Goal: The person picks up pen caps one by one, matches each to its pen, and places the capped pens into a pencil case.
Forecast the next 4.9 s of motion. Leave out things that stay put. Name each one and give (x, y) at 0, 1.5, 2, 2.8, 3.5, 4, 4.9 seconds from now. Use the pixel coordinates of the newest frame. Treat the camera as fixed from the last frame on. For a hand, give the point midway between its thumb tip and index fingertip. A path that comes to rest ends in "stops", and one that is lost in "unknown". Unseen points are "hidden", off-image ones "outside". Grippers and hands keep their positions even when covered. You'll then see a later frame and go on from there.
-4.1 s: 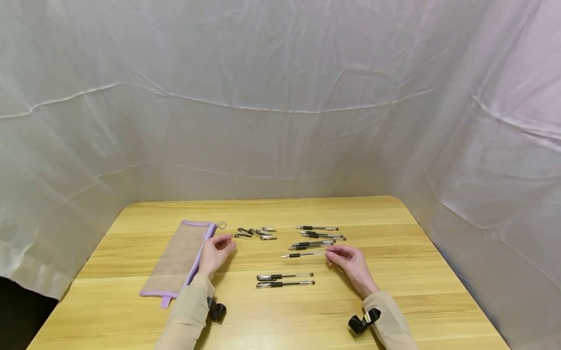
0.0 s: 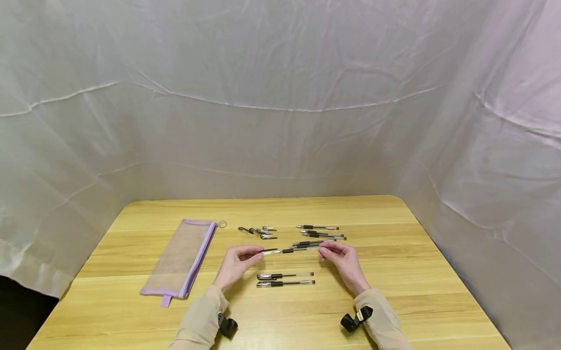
clear pen with black grip: (297, 250) (293, 252) (292, 251) (289, 257) (287, 256) (286, 257) (287, 267)
clear pen cap with black clip: (267, 251) (272, 253) (272, 253) (268, 258) (266, 257) (265, 258) (266, 267)
left hand: (265, 253) (268, 254) (269, 256) (266, 259) (264, 259) (263, 259) (264, 269)
right hand: (321, 248) (318, 248) (317, 249) (314, 254) (311, 254) (310, 255) (310, 266)

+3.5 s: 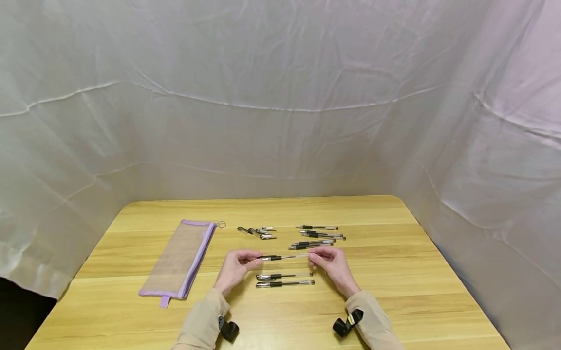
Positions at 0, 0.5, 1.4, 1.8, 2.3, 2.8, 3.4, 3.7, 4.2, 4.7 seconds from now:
clear pen with black grip: (287, 257) (285, 257) (286, 267) stops
clear pen cap with black clip: (266, 258) (264, 258) (265, 268) stops
right hand: (310, 254) (310, 256) (310, 267) (310, 267) (309, 266) (317, 259) (330, 242) (330, 244) stops

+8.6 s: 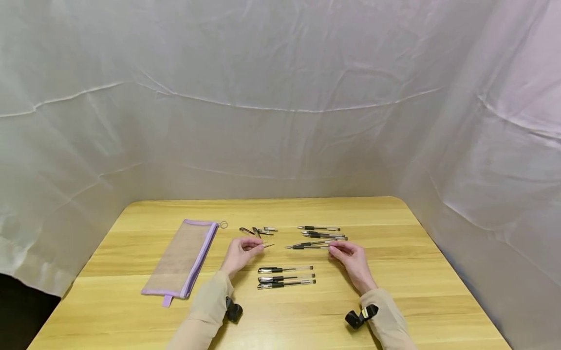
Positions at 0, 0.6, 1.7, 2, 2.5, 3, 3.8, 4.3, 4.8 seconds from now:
clear pen with black grip: (308, 247) (298, 246) (295, 249) (294, 250) (292, 251) (290, 253) stops
clear pen cap with black clip: (266, 246) (270, 249) (272, 252) (273, 252) (271, 254) stops
left hand: (265, 246) (265, 251) stops
right hand: (330, 246) (319, 245) (317, 246) (315, 247) (314, 248) (312, 251) stops

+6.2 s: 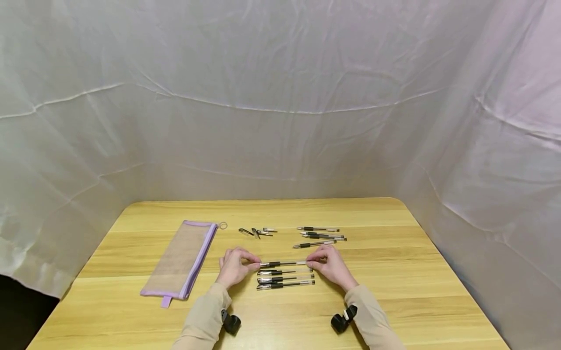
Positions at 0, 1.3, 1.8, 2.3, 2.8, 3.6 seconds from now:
left hand: (262, 265) (257, 254) stops
right hand: (307, 263) (331, 242) (331, 242) (331, 243) (332, 247) (328, 248)

